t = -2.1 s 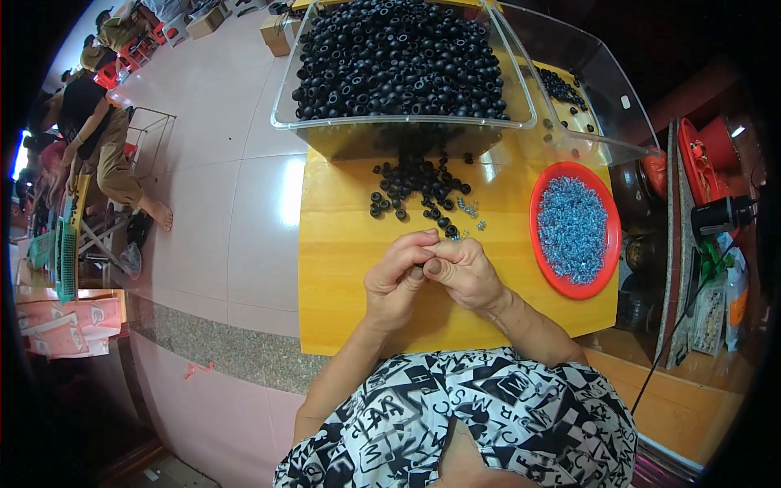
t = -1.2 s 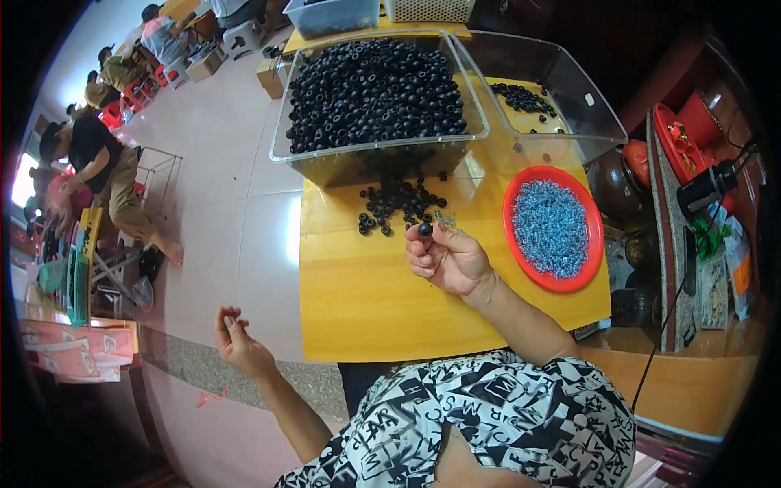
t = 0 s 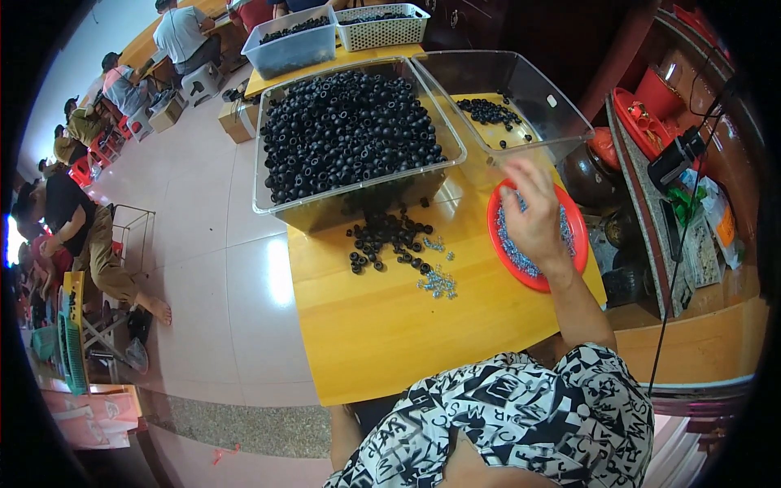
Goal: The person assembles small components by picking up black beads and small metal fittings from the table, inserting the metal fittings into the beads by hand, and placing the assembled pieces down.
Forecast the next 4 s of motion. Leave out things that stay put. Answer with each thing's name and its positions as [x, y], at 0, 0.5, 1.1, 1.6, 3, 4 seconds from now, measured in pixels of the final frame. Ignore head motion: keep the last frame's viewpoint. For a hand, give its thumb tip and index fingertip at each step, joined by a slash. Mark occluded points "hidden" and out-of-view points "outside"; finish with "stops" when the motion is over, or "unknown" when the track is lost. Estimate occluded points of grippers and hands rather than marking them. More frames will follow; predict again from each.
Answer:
black bead: [378, 266] [378, 266] [378, 266] hidden [389, 266] [409, 270]
left hand: [325, 361]/[330, 360] [307, 383]/[310, 382] [373, 306]/[372, 290] [404, 273]/[414, 259] [390, 273]/[387, 260] [402, 276]/[402, 265]
right hand: [509, 193]/[507, 170] [451, 244]/[441, 238] [446, 243]/[443, 237] [446, 245]/[446, 240] [438, 275]/[433, 270] [438, 273]/[436, 265]

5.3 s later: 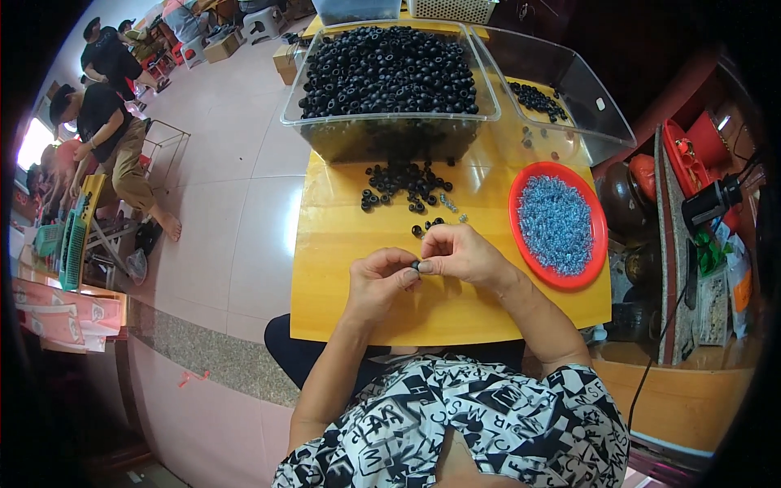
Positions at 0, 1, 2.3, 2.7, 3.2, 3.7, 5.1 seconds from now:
black bead: [416, 265] [397, 252] [407, 258] [411, 261] [410, 260] [412, 265] [416, 262]
small black plug: hidden [421, 246] [417, 261] [420, 259] [417, 262] hidden hidden
left hand: [417, 270]/[416, 262] [393, 254]/[393, 245] [402, 263]/[404, 251] [406, 265]/[408, 254] [406, 265]/[407, 253] [410, 269]/[410, 259] [414, 269]/[418, 254]
right hand: [423, 265]/[425, 260] [424, 246]/[422, 243] [424, 264]/[419, 257] [427, 260]/[421, 254] [423, 262]/[422, 256] [425, 268]/[423, 265] [422, 264]/[423, 257]

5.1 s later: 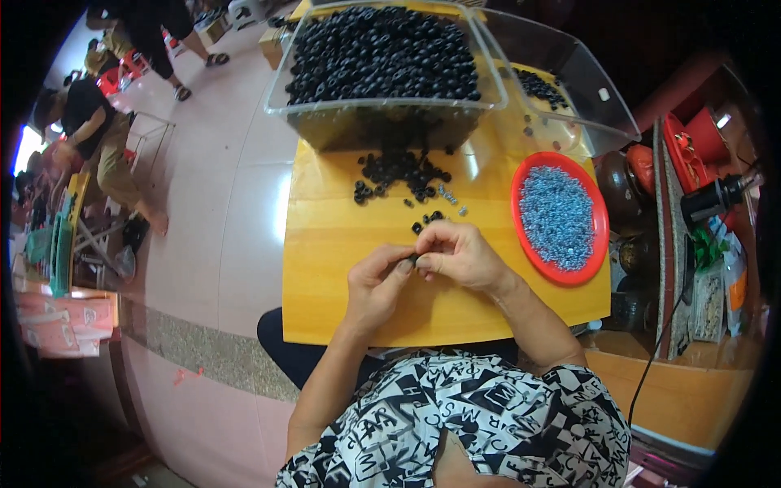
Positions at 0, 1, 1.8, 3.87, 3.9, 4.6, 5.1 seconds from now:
black bead: [359, 198] [359, 198] [355, 201] [400, 250] [400, 250] [410, 257] [398, 257]
small metal spring: hidden hidden hidden [427, 238] [427, 238] [420, 251] [415, 255]
left hand: [410, 267]/[413, 251] [366, 233]/[359, 213] [359, 210]/[352, 192] [392, 251]/[401, 238] [393, 252]/[401, 239] [409, 261]/[411, 250] [391, 250]/[400, 252]
right hand: [418, 263]/[419, 254] [456, 200]/[455, 196] [435, 218]/[432, 213] [432, 244]/[430, 239] [430, 244]/[429, 238] [420, 254]/[422, 247] [424, 260]/[426, 253]

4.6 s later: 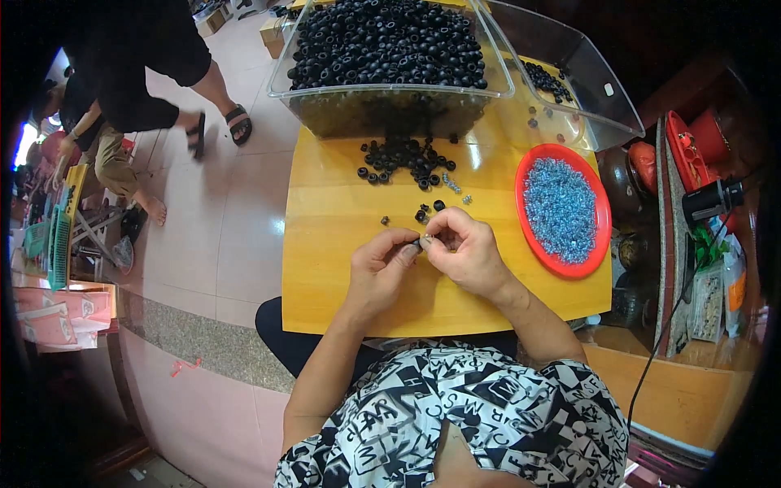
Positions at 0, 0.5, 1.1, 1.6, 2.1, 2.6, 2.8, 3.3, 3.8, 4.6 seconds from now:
black bead: [416, 245] [404, 244] [385, 231] [398, 235] [403, 242] [392, 231] [393, 236] [394, 236] [403, 237] [406, 238]
small black plug: hidden hidden hidden hidden hidden hidden [426, 218] [423, 222] [412, 234] hidden
left hand: [414, 249]/[417, 238] [397, 237]/[406, 239] [380, 235]/[385, 219] [391, 240]/[394, 224] [403, 246]/[403, 230] [385, 236]/[388, 220] [384, 238]/[388, 223] [389, 239]/[393, 227] [396, 241]/[399, 227] [403, 246]/[405, 229]
right hand: [426, 242]/[429, 235] [430, 248]/[433, 241] [418, 192]/[412, 187] [414, 236]/[408, 229] [417, 245]/[415, 236] [424, 230]/[412, 221] [425, 228]/[416, 215] [429, 223]/[418, 216] [421, 231]/[415, 228] [421, 239]/[416, 235]

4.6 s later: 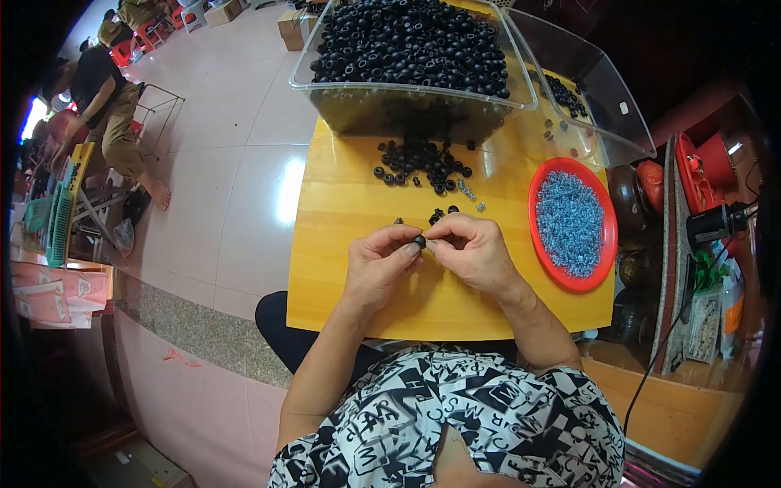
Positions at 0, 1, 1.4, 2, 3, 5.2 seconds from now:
right hand: [435, 244]/[429, 239] [429, 240]/[429, 237] [431, 244]/[430, 242] [431, 259]/[432, 250] [428, 256]/[411, 261] [534, 194]/[541, 169]

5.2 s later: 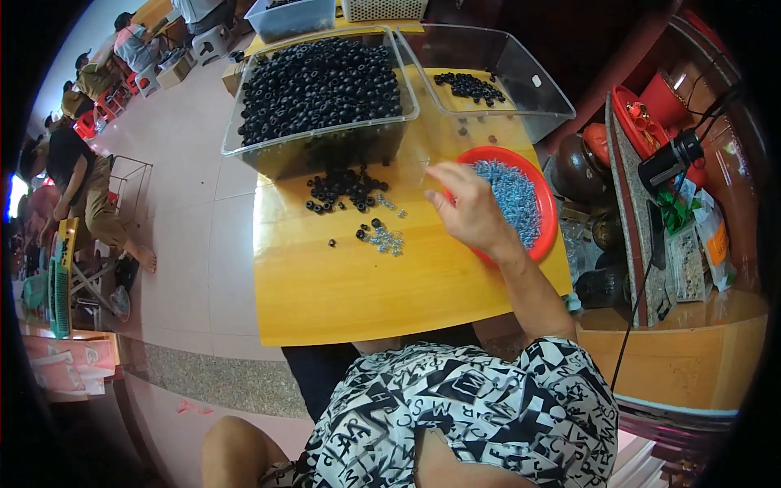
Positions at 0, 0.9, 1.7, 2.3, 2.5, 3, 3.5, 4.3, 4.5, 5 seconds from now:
black bead: [361, 234] [361, 234] [349, 249] [362, 258] [361, 258] [357, 258] [358, 257] [356, 264] [358, 265] [365, 268]
left hand: outside [338, 260]/[339, 244] [355, 256]/[348, 250] [362, 264]/[361, 252] [360, 261]/[361, 251] [356, 262]/[354, 252] [358, 265]/[356, 251] [359, 274]/[354, 256] [362, 274]/[355, 260] [366, 276]/[362, 267]
right hand: [436, 191]/[436, 167] [376, 229]/[372, 227] [428, 213]/[425, 206] [412, 215]/[412, 203] [420, 226]/[417, 210] [421, 228]/[414, 219] [416, 231]/[411, 224] [369, 265]/[370, 264] [366, 269]/[368, 268] [368, 272]/[375, 268]

